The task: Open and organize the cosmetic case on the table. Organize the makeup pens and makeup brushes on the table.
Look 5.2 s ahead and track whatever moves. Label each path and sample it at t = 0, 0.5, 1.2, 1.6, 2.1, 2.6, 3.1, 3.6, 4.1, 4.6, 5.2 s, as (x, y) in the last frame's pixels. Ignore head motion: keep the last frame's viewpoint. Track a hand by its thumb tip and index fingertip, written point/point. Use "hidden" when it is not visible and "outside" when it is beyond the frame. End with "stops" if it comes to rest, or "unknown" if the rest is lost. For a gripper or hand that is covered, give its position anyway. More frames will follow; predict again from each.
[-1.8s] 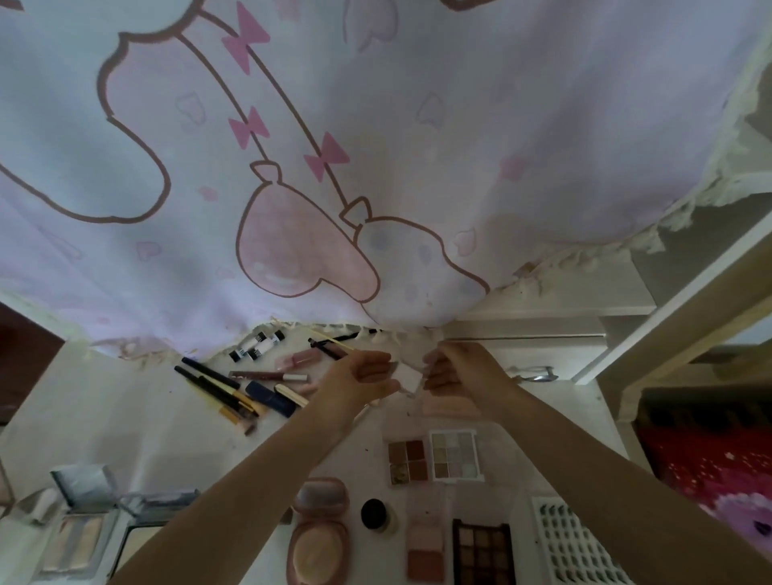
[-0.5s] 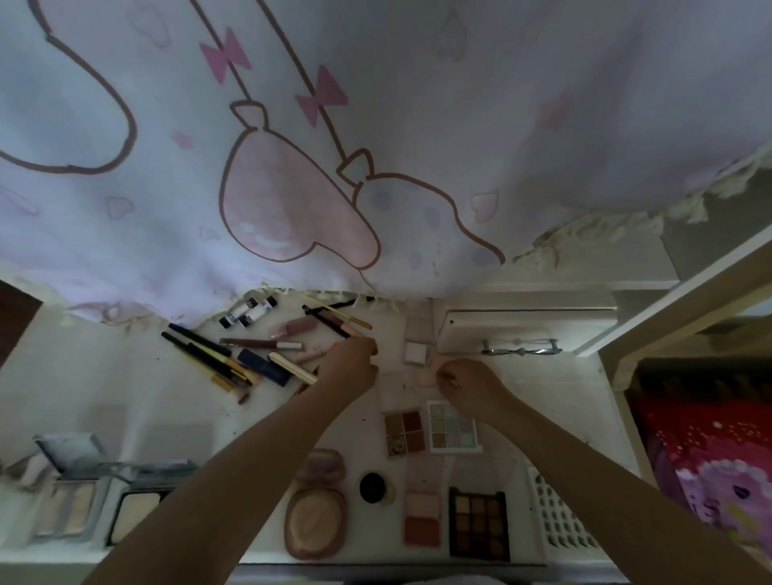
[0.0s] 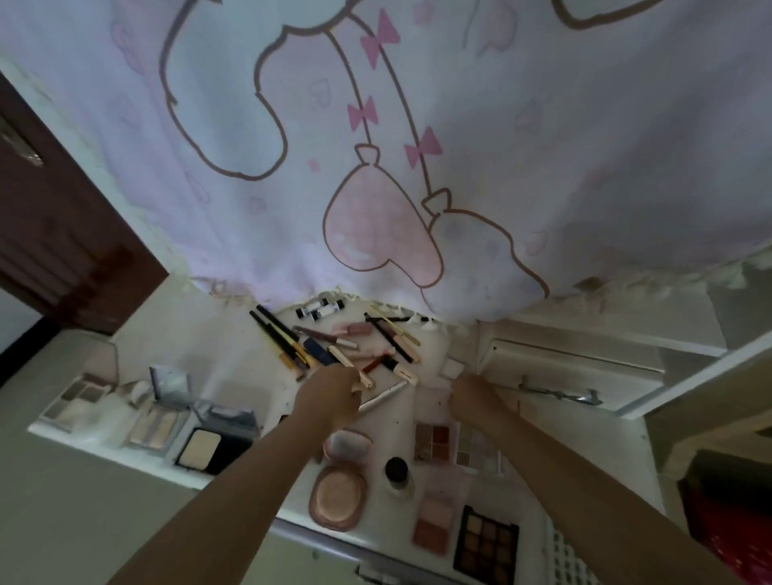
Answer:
long black eyebrow pencil: (275, 339) (275, 339) (275, 339) (275, 339) (275, 339) (270, 339) (199, 290) (129, 238) (89, 221) (82, 213) (59, 189)
left hand: (357, 380)/(359, 370) (338, 382)/(335, 371) (139, 330)/(150, 317) (163, 313)/(172, 302) (201, 323)/(220, 315) (197, 321)/(216, 315) (208, 284)/(220, 283) (151, 240)/(157, 243) (126, 228)/(99, 235) (132, 214)/(136, 212) (125, 207)/(93, 212)
right hand: (454, 393)/(457, 398) (411, 388)/(416, 395) (227, 340)/(243, 334) (280, 342)/(289, 335) (295, 357)/(302, 353) (297, 361)/(306, 355) (225, 295)/(236, 293) (180, 248)/(196, 262) (167, 238)/(189, 247) (169, 242)/(175, 251) (196, 223)/(215, 218)

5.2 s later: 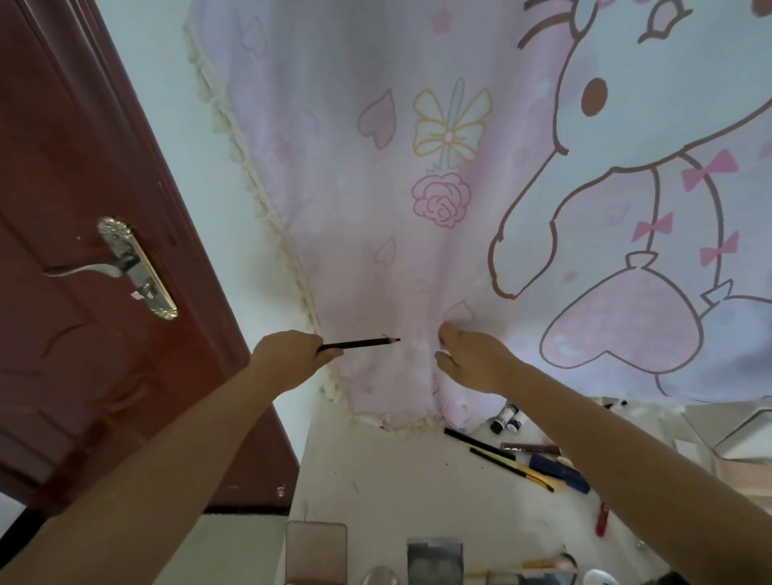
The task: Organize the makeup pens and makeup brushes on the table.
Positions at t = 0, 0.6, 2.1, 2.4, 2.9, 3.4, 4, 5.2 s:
long black eyebrow pencil: (352, 345) (367, 395) (369, 486) (372, 486) (370, 470) stops
black makeup pen: (479, 444) (479, 444) (479, 444) (479, 444) (472, 437) (468, 438) (417, 429) (398, 478)
left hand: (342, 348)/(309, 362) (351, 397)/(326, 407) (373, 488)/(352, 504) (377, 467)/(360, 484) (373, 447)/(364, 445) (442, 452)/(434, 451) (396, 426)/(377, 429) (384, 493)/(372, 493)
right hand: (437, 352)/(444, 343) (424, 384)/(420, 381) (409, 445)/(389, 432) (487, 445)/(488, 436) (494, 439)/(487, 430) (482, 434)/(473, 431) (461, 421)/(456, 423) (412, 451)/(406, 453)

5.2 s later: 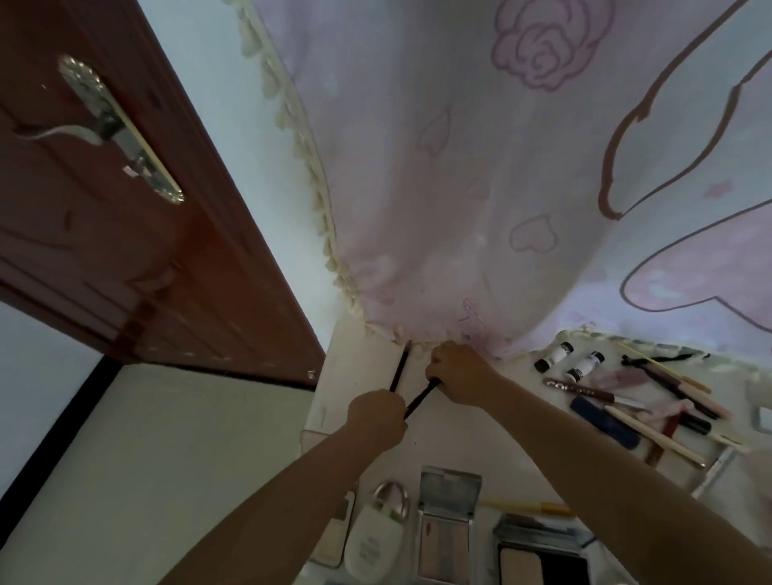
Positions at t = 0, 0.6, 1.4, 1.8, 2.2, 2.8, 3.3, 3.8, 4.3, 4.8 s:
black makeup pen: (420, 399) (412, 381) (424, 379) stops
large yellow-handled makeup brush: (531, 508) (531, 508) (534, 508) (523, 459) (518, 417) (526, 427) (538, 453) (560, 449) stops
slim yellow-handled makeup brush: (553, 411) (553, 411) (553, 411) (553, 411) (546, 393) (595, 441) (580, 440) (565, 440) stops
thin black makeup brush: (538, 407) (538, 407) (538, 407) (538, 407) (538, 407) (519, 416) (550, 466) (541, 437) stops
navy blue cosmetic stick: (604, 422) (604, 422) (604, 422) (604, 422) (604, 422) (604, 422) (604, 422) (588, 410) (561, 381) (461, 362)
left hand: (404, 412)/(391, 409) (404, 408)/(390, 410) (459, 431)/(462, 385) (456, 437)/(460, 388) (456, 437)/(461, 390) (455, 437)/(461, 390) (454, 438)/(460, 390) (455, 438)/(462, 390) (523, 392)/(533, 346) (459, 366)/(450, 361)
right hand: (439, 376)/(432, 375) (460, 383)/(449, 373) (566, 496)/(563, 481) (549, 464)/(547, 456) (546, 423)/(544, 408) (540, 431)/(534, 411) (531, 441)/(525, 437) (592, 412)/(589, 399) (561, 389)/(564, 381) (556, 382)/(559, 385)

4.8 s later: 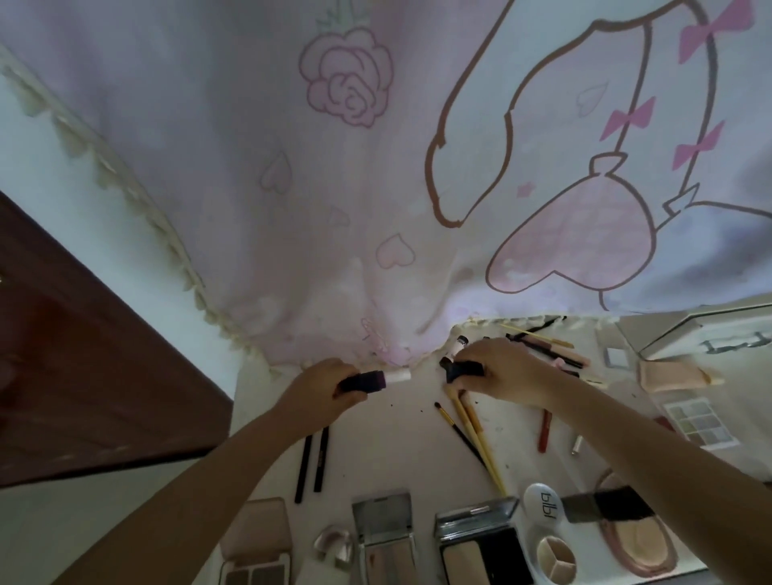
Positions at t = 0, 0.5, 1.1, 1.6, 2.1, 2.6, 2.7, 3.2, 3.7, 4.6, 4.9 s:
navy blue cosmetic stick: (365, 382) (382, 395) (357, 428) (361, 401) (365, 373) stops
white tube with black ends: (479, 351) (479, 351) (479, 351) (479, 351) (479, 351) (466, 346) (463, 345) (409, 340) (440, 301) (458, 183) (490, 191)
left hand: (366, 386)/(357, 384) (370, 407)/(359, 414) (349, 449)/(338, 459) (354, 415)/(352, 409) (370, 386)/(372, 382) (359, 394)/(351, 375) (354, 398)/(350, 387) (395, 335)/(404, 355) (401, 249)/(404, 307) (452, 200)/(448, 196) (474, 185)/(455, 195)
right hand: (451, 376)/(455, 378) (394, 394)/(395, 387) (365, 409)/(360, 400) (381, 385)/(366, 367) (424, 414)/(413, 393) (455, 351)/(446, 335) (455, 354)/(444, 338) (414, 326)/(412, 329) (467, 253)/(453, 268) (515, 151)/(499, 212) (495, 127)/(529, 201)

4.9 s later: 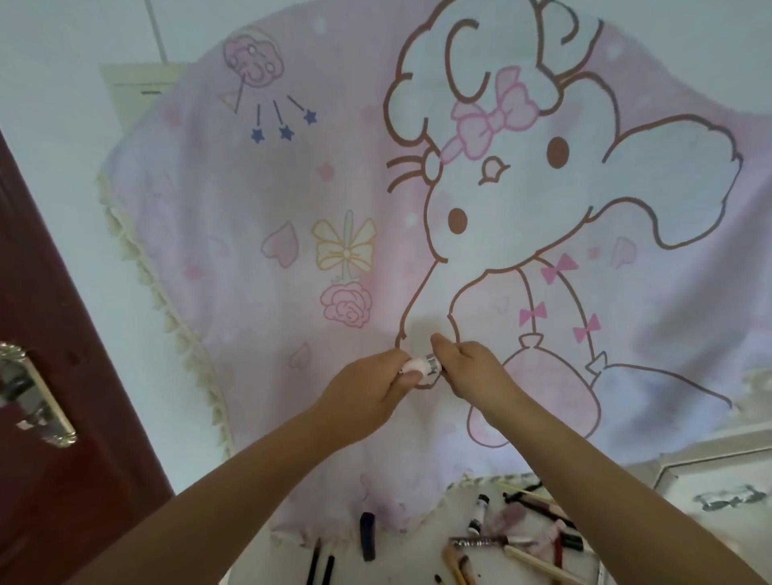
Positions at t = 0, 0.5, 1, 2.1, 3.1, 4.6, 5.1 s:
white tube with black ends: (421, 368) (420, 402) (401, 388) (398, 418) (383, 455) (350, 552) (350, 543)
left hand: (417, 363)/(411, 368) (409, 373)/(417, 407) (383, 361)/(386, 387) (391, 432)/(393, 409) (379, 465)/(373, 449) (355, 563)/(350, 575) (350, 554)/(350, 565)
right hand: (428, 330)/(450, 372) (446, 372)/(457, 418) (405, 359)/(411, 392) (411, 406)/(415, 418) (392, 443)/(388, 437) outside/(402, 581) outside/(402, 584)

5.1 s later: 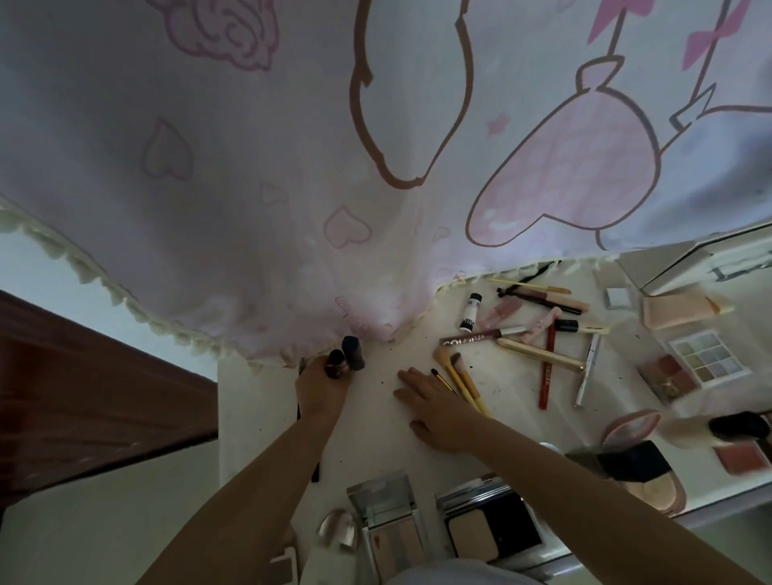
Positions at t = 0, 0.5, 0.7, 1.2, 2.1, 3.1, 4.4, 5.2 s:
white tube with black ends: (470, 312) (470, 312) (469, 318) (447, 325) (422, 384) (384, 345) (387, 359) (387, 363)
left hand: (338, 367)/(340, 375) (395, 412)/(391, 374) (392, 421)/(387, 374) (393, 420)/(388, 374) (388, 358)/(406, 393) (349, 316)/(358, 360) (374, 373)/(376, 362) (374, 374)/(367, 353)
right hand: (410, 417)/(395, 382) (463, 304)/(473, 289) (467, 307)/(471, 292) (451, 322)/(458, 312) (451, 354)/(448, 377) (398, 307)/(397, 339) (407, 346)/(398, 345) (408, 349)/(393, 346)

